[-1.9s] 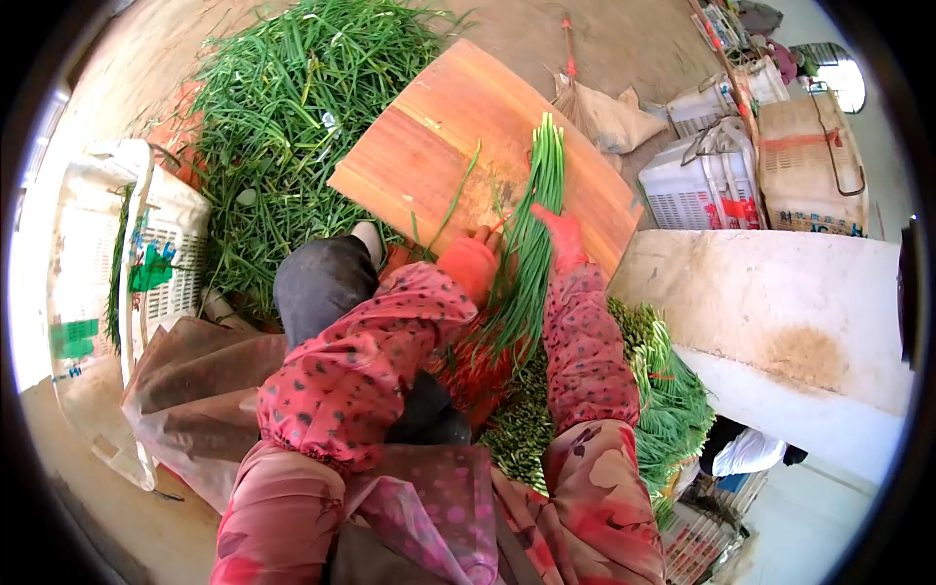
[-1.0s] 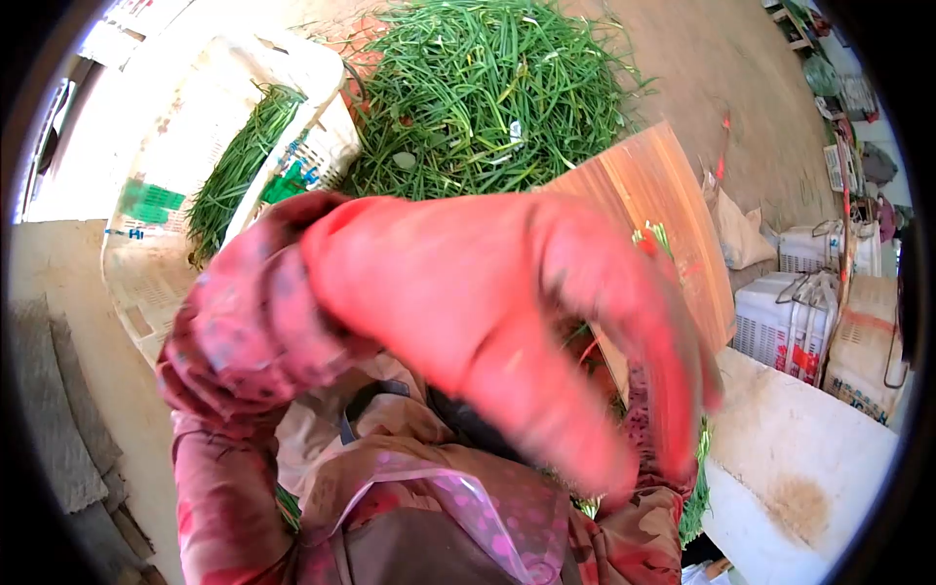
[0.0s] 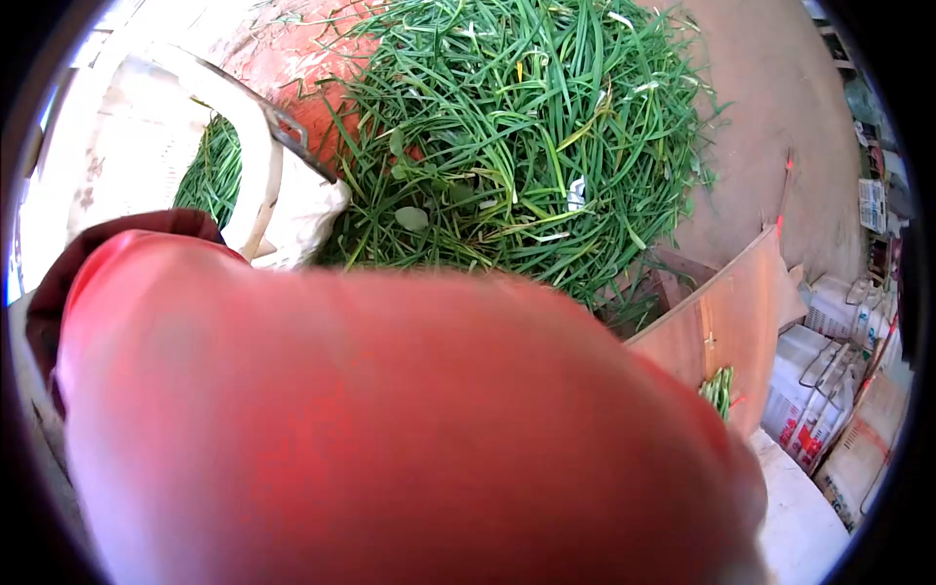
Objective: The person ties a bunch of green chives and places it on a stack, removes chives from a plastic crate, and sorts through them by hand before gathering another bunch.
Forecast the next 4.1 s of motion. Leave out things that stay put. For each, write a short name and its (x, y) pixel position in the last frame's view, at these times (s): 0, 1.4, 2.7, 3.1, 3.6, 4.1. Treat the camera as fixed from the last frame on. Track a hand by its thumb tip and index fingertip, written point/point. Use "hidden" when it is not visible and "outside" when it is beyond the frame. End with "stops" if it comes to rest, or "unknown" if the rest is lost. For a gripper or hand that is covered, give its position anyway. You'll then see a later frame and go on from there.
pile of loose chive scraps: (512, 139) (576, 142) (400, 28) stops
left hand: (593, 497)/(629, 410) (425, 192)/(412, 180) (273, 561)/(288, 539) (172, 313)/(167, 287) (225, 260)/(224, 253) (203, 186)/(196, 173)
right hand: (497, 342)/(489, 327) (487, 159)/(504, 133) (315, 96)/(305, 66) (194, 221)/(179, 209) stops

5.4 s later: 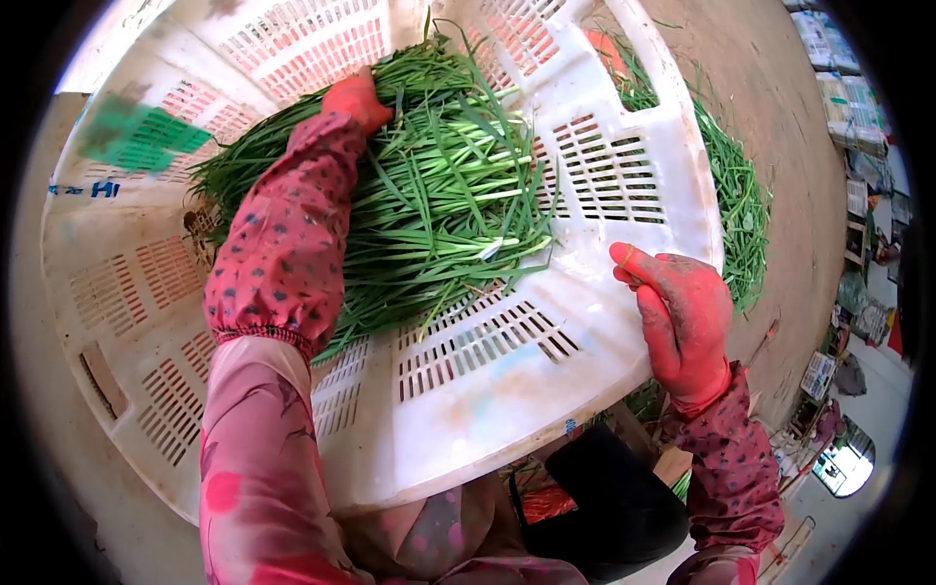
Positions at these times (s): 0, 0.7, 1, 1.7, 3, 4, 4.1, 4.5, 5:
large bunch of chives: (358, 114) (354, 118) (348, 117) (436, 208) outside (498, 503) (499, 487) (587, 496) (575, 430)
left hand: (389, 108)/(371, 77) (392, 110)/(382, 94) (395, 104)/(370, 86) (482, 255)/(429, 213) outside (509, 535)/(520, 501) (515, 525)/(524, 492) (559, 529)/(572, 495) (549, 464)/(566, 443)
right hand: (645, 290)/(628, 251) (641, 292)/(622, 254) (642, 293)/(625, 255) (483, 176)/(494, 120) outside/(635, 566) (549, 536)/(545, 467) (537, 529)/(545, 466) (571, 557)/(605, 499) (540, 491)/(562, 442)

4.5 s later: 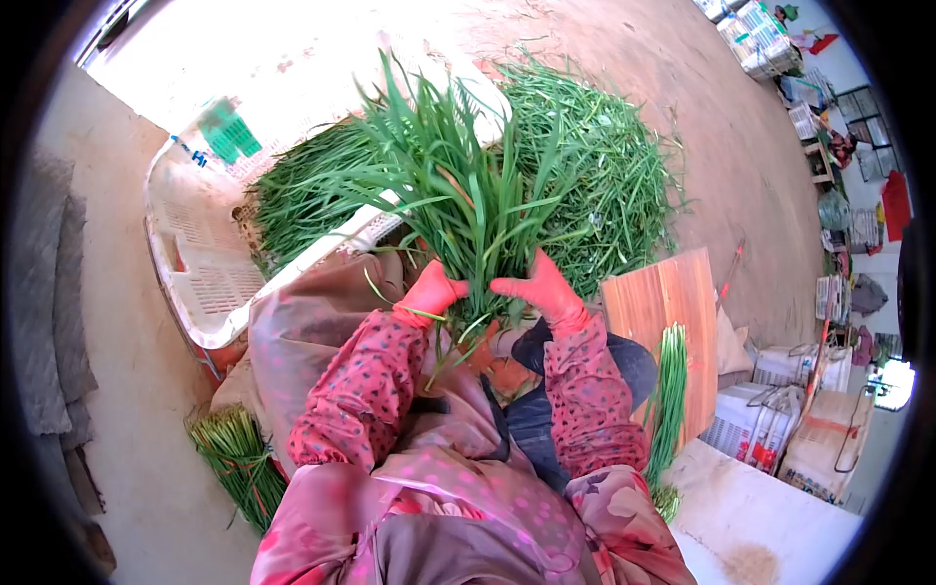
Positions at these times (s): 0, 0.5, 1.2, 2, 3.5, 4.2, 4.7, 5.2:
large bunch of chives: (471, 219) (493, 251) (511, 240) (464, 342) (382, 391) (404, 403) (409, 437) (384, 403)
left hand: (482, 284)/(484, 258) (490, 295)/(499, 276) (498, 295)/(488, 270) (461, 315)/(490, 318) (335, 498)/(343, 481) (343, 480)/(347, 450) (321, 487)/(333, 470) (319, 490)/(321, 480)
right hand: (489, 287)/(496, 233) (480, 302)/(491, 268) (493, 251)/(500, 237) (449, 418)/(437, 380) (489, 291)/(490, 297) (447, 312)/(442, 270) (467, 385)/(475, 404) (476, 350)/(473, 352)

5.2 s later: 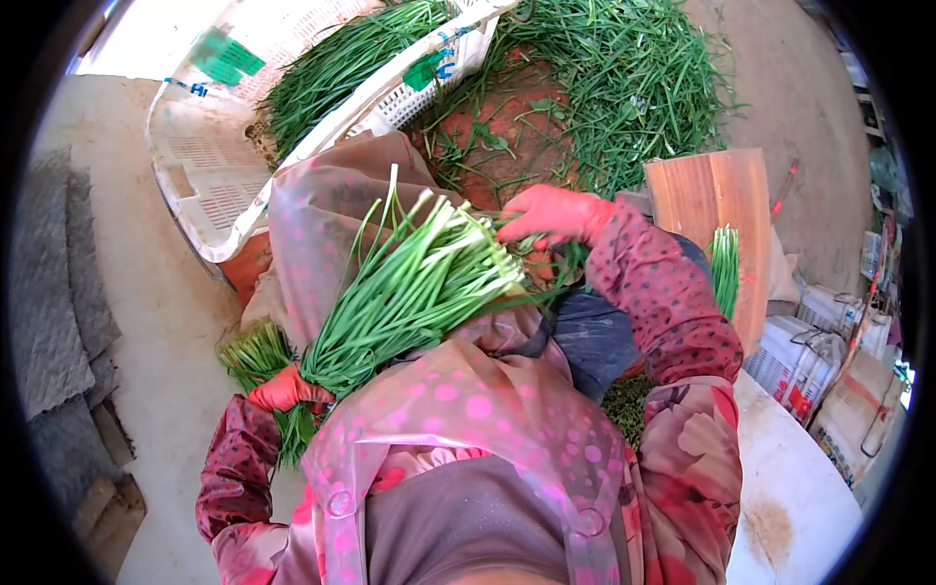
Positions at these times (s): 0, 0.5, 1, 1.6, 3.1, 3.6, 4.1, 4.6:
large bunch of chives: (402, 295) (386, 293) (356, 234) (335, 222) (354, 233) (369, 249) (376, 269) (374, 274)
left hand: (332, 397)/(335, 386) (328, 400)/(336, 372) (329, 331)/(330, 311) (280, 334)/(285, 317) (313, 336)/(310, 309) (314, 350)/(318, 336) (314, 365)/(322, 355) (315, 364)/(325, 352)
right hand: (498, 227)/(497, 232) (473, 236)/(472, 226) (561, 109)/(559, 113) (453, 180)/(447, 175) (499, 139)/(495, 147) (440, 125)/(450, 132) (464, 138)/(462, 147) (330, 150)/(359, 130)

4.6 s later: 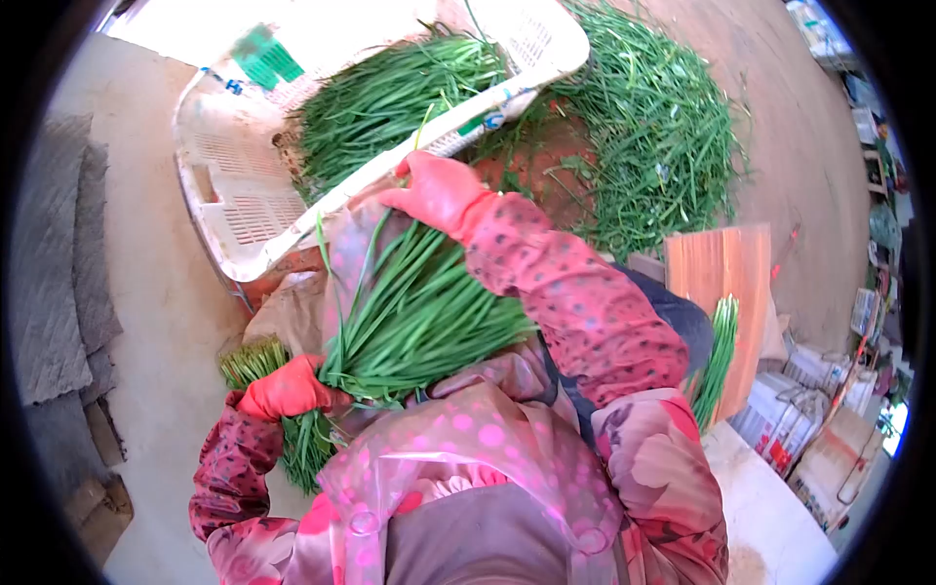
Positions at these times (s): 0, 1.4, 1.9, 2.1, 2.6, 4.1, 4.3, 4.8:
large bunch of chives: (409, 322) (513, 358) (393, 343) (371, 329) (406, 353) (471, 358) (477, 365) (469, 365)
left hand: (343, 403)/(353, 393) (452, 365)/(455, 346) (306, 410)/(311, 373) (301, 410)/(305, 385) (332, 413)/(337, 378) (461, 396)/(476, 362) (459, 402)/(475, 373) (460, 394)/(476, 366)
right hand: (383, 193)/(411, 175) (483, 321)/(449, 296) (524, 287)/(522, 298) (580, 230)/(580, 243) (448, 389)/(433, 380) (569, 409)/(543, 384) (619, 343)/(602, 344) (488, 289)/(495, 273)

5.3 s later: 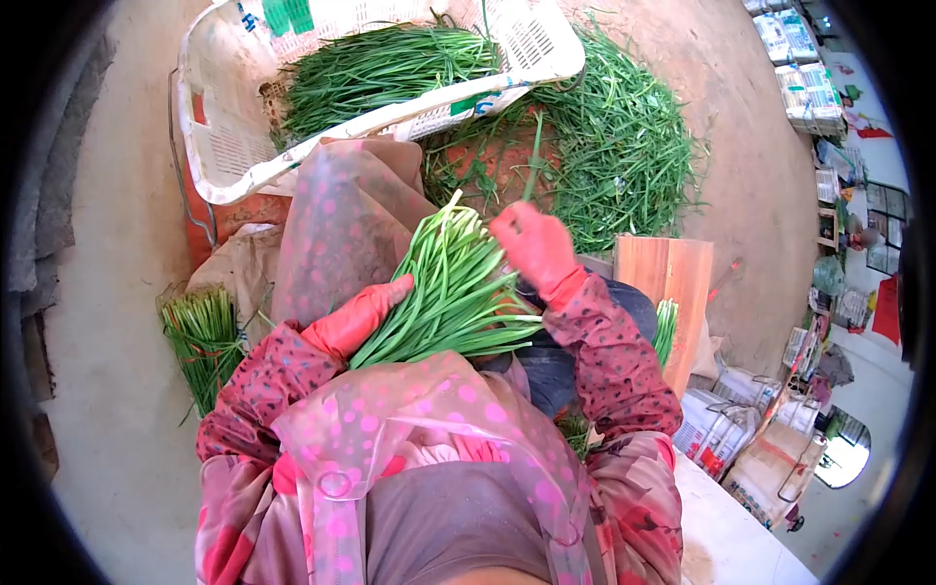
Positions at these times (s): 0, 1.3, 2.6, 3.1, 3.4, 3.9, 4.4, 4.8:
large bunch of chives: (439, 300) (431, 286) (440, 296) (437, 281) (444, 282) (426, 301) (434, 310) (433, 314)
left hand: (415, 275)/(452, 292) (411, 315)/(428, 286) (416, 329)/(426, 303) (429, 309)/(433, 276) (448, 324)/(454, 278) (459, 226)/(455, 219) (470, 253)/(466, 225) (470, 273)/(461, 263)
right hand: (505, 219)/(513, 218) (537, 188)/(533, 188) (556, 170)/(547, 177) (498, 272)/(477, 233) (486, 205)/(479, 181) (503, 205)/(494, 177) (481, 203)/(479, 197) (494, 200)/(489, 195)

